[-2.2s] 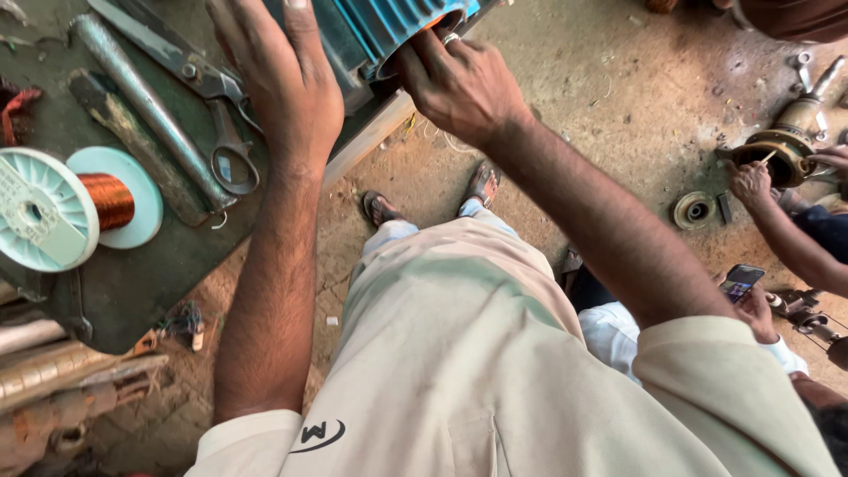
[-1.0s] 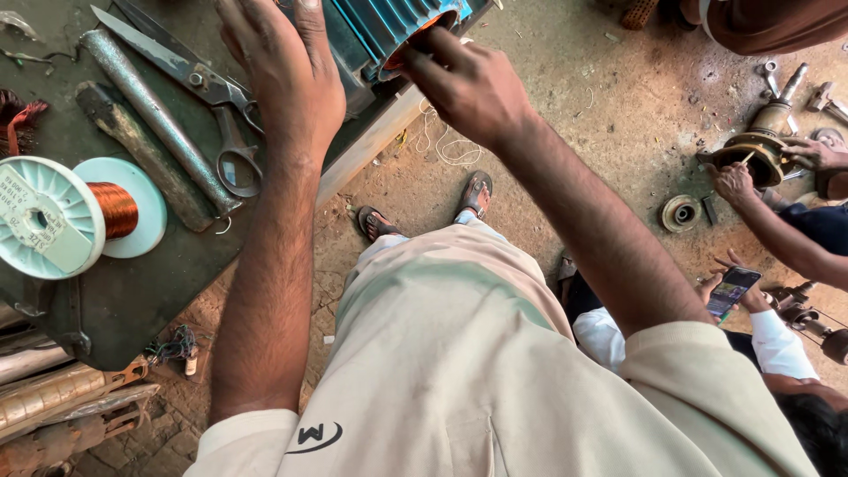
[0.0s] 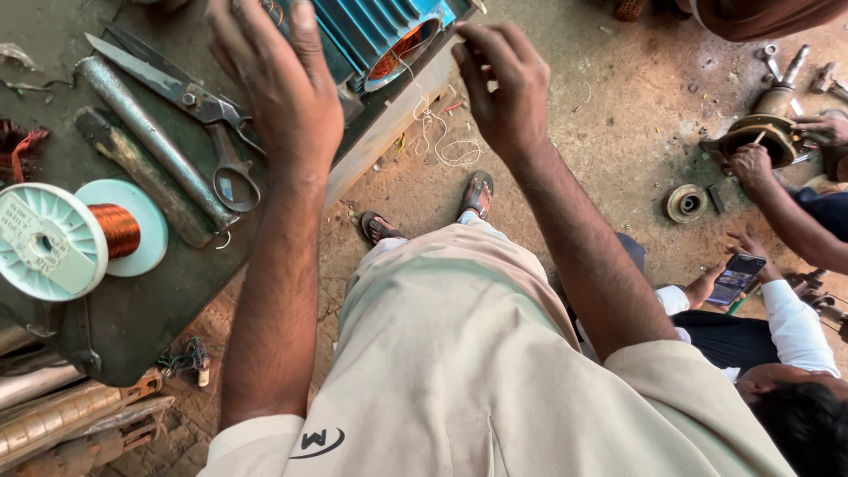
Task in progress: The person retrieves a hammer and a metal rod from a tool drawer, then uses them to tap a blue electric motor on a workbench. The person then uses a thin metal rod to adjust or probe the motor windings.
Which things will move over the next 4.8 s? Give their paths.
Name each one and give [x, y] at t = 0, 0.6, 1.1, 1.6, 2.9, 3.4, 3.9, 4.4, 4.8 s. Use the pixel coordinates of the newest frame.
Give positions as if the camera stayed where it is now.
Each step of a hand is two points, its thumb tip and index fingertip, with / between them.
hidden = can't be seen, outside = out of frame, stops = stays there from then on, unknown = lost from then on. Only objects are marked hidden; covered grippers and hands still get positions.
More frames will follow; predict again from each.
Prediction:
blue finned electric motor: [364, 29] [364, 29] [365, 27] [379, 24] [375, 33] [353, 2] [331, 4] stops
white thread: [431, 126] [431, 126] [431, 126] [431, 126] [431, 126] [431, 126] [418, 101] [407, 79] [408, 98]
left hand: [300, 19]/outside [388, 88]/[308, 6] [363, 68]/outside [361, 57]/outside [348, 86]/[303, 13] [368, 56]/outside [409, 72]/[401, 45] [390, 71]/[386, 51] [388, 66]/[380, 58]
right hand: [455, 46]/[453, 28] [441, 52]/outside [422, 41]/outside [443, 26]/outside [391, 87]/[433, 12] [434, 63]/outside [420, 100]/[416, 82] [412, 103]/[421, 95] [409, 118]/[414, 126]

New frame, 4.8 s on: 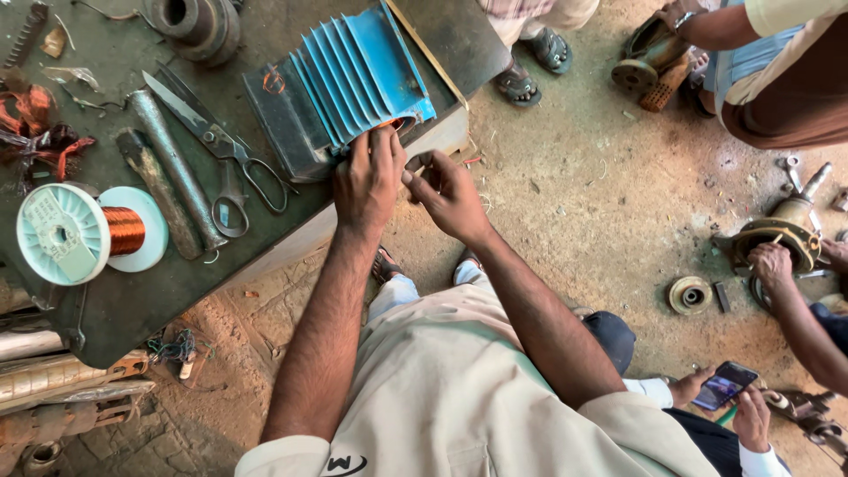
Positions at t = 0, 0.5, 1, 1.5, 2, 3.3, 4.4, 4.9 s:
white thread: [404, 166] [456, 202] [424, 154] [402, 146] hidden [410, 191] [408, 176] [405, 180]
left hand: [394, 134]/[387, 127] [389, 133]/[392, 131] [400, 124]/[399, 125] [395, 144]/[382, 141] [379, 162]/[376, 166] [389, 204]/[404, 179] [388, 147]/[384, 137] [383, 150]/[374, 143]
right hand: [407, 180]/[412, 186] [501, 135]/[464, 110] [429, 167]/[423, 145] [416, 166]/[433, 178] [412, 170]/[412, 165] [432, 221]/[421, 206] [417, 186]/[420, 189] [419, 195]/[424, 204]

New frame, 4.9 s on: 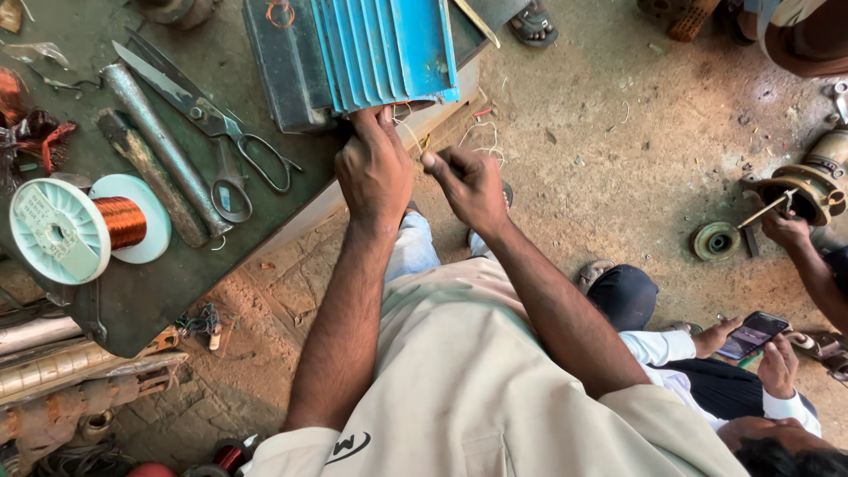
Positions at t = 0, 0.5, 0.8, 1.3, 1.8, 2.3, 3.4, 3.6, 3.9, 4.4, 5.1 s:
large metal scissors: [200, 114] [200, 114] [200, 114] [200, 114] [200, 114] [204, 105] [630, 138] [624, 159] [593, 114] [566, 101] [568, 78]
white thread: [415, 143] [443, 188] [469, 104] [420, 134] [447, 158] hidden [429, 105] [423, 97] [417, 102] stops
left hand: [390, 112]/[379, 105] [399, 127]/[395, 119] [408, 133]/[397, 124] [379, 109]/[387, 112] [408, 127]/[414, 123] [432, 101]/[443, 88] [426, 107]/[443, 105] [421, 109]/[435, 110] [418, 113]/[426, 108] [418, 115]/[425, 112] [423, 112]/[430, 107]
right hand: [431, 160]/[437, 169] [481, 230]/[476, 253] [564, 113]/[538, 73] [430, 149]/[437, 168] [460, 240]/[456, 224] [265, 174]/[289, 141] [644, 231]/[637, 208] [716, 202]/[693, 182] [691, 161]/[656, 122] [646, 136]/[625, 118] [657, 101]/[618, 80]

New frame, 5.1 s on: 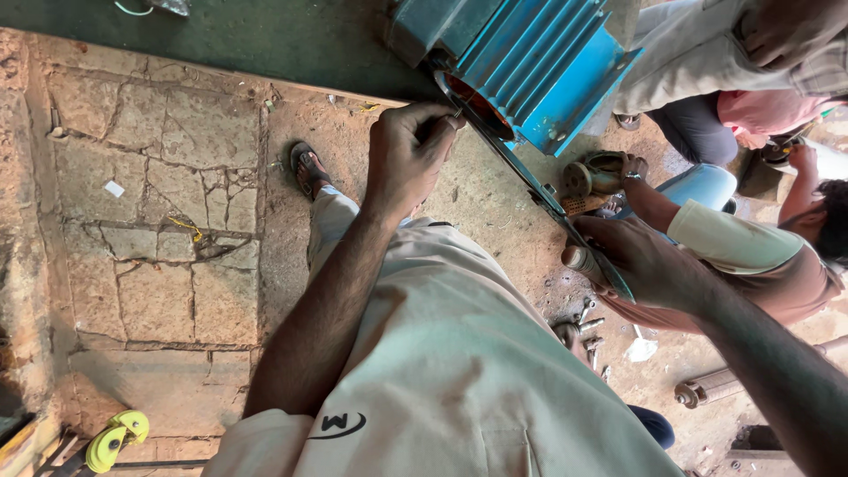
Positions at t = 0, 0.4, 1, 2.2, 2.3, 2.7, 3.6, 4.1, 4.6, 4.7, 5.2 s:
blue finned electric motor: [514, 60] [514, 60] [514, 60] [514, 60] [525, 57] [532, 52] outside outside stops
large metal scissors: [550, 201] [547, 195] [490, 204] outside stops
white thread: [460, 114] [461, 111] [382, 158] [316, 118] [314, 119] [302, 122] [298, 119] [249, 98] [318, 188] [342, 183] [440, 188]
left hand: [457, 123]/[462, 124] [455, 123]/[462, 120] [368, 168]/[364, 171] [223, 130]/[230, 137] [223, 133]/[230, 137] [229, 123]/[235, 131] [236, 136]/[244, 143] [221, 118]/[233, 130] [293, 104]/[306, 110] [306, 113]/[317, 111] [413, 245]/[429, 201]
right hand: [580, 267]/[572, 232] [572, 262]/[572, 239] [511, 257]/[519, 258] [611, 150]/[632, 145] [603, 149]/[608, 154] [633, 68]/[620, 90] outside [242, 114]/[251, 67] [341, 210]/[352, 204] [380, 216]/[390, 213] [442, 220]/[461, 191]

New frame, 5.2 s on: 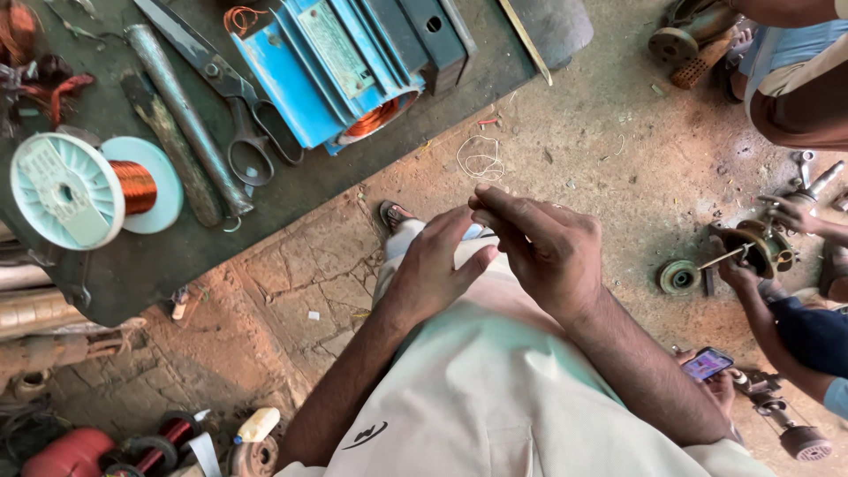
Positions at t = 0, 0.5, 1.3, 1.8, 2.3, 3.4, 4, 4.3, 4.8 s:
white thread: [477, 192] [461, 176] [418, 190] [399, 161] [397, 155] [377, 180] [358, 182] [361, 182] [351, 183]
left hand: [493, 247]/[483, 203] [474, 235]/[480, 199] [425, 223]/[438, 190] [442, 266]/[452, 228] [435, 263]/[438, 236] [335, 224]/[358, 236] [336, 223]/[358, 233] [340, 224]/[361, 235] [336, 215]/[359, 224]
right hand: [489, 219]/[485, 188] [449, 202]/[455, 192] [422, 203]/[431, 200] [394, 162]/[407, 161] [390, 158]/[398, 161] [374, 196]/[399, 143] [364, 197]/[392, 145] [363, 192]/[396, 134] [358, 194]/[388, 139]

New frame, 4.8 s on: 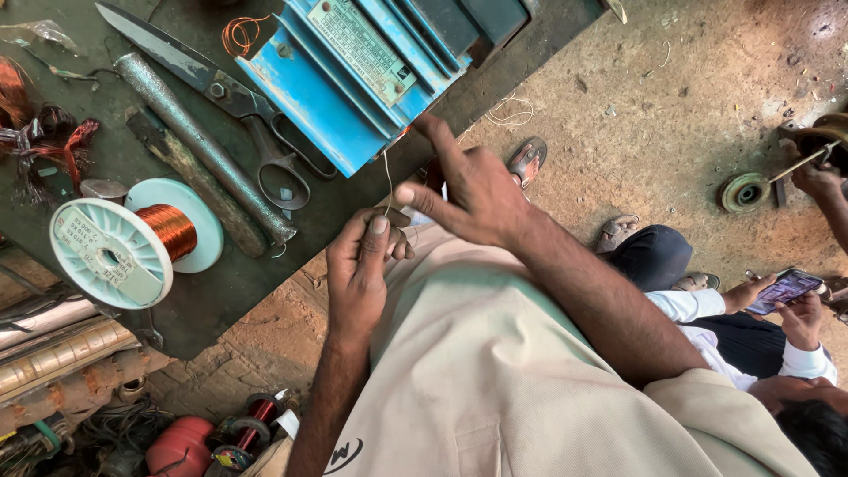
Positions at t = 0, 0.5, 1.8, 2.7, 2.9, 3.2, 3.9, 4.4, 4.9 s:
white thread: [388, 179] [388, 179] [393, 173] [409, 164] [414, 156] [414, 146] [421, 137] [420, 139] [419, 120]
left hand: [379, 218]/[405, 221] [382, 217]/[404, 223] [377, 224]/[389, 219] [392, 211]/[405, 203] [400, 204]/[406, 191] [413, 194]/[409, 170] [431, 160]/[425, 147] [426, 170]/[423, 157] [410, 173]/[400, 165]
right hand: [400, 191]/[419, 119] [403, 188]/[422, 116] [401, 201]/[416, 116] [484, 96]/[463, 74] [473, 88]/[474, 81] [468, 149]/[471, 135] [463, 132]/[458, 126] [431, 126]/[423, 134] [426, 123]/[416, 136]

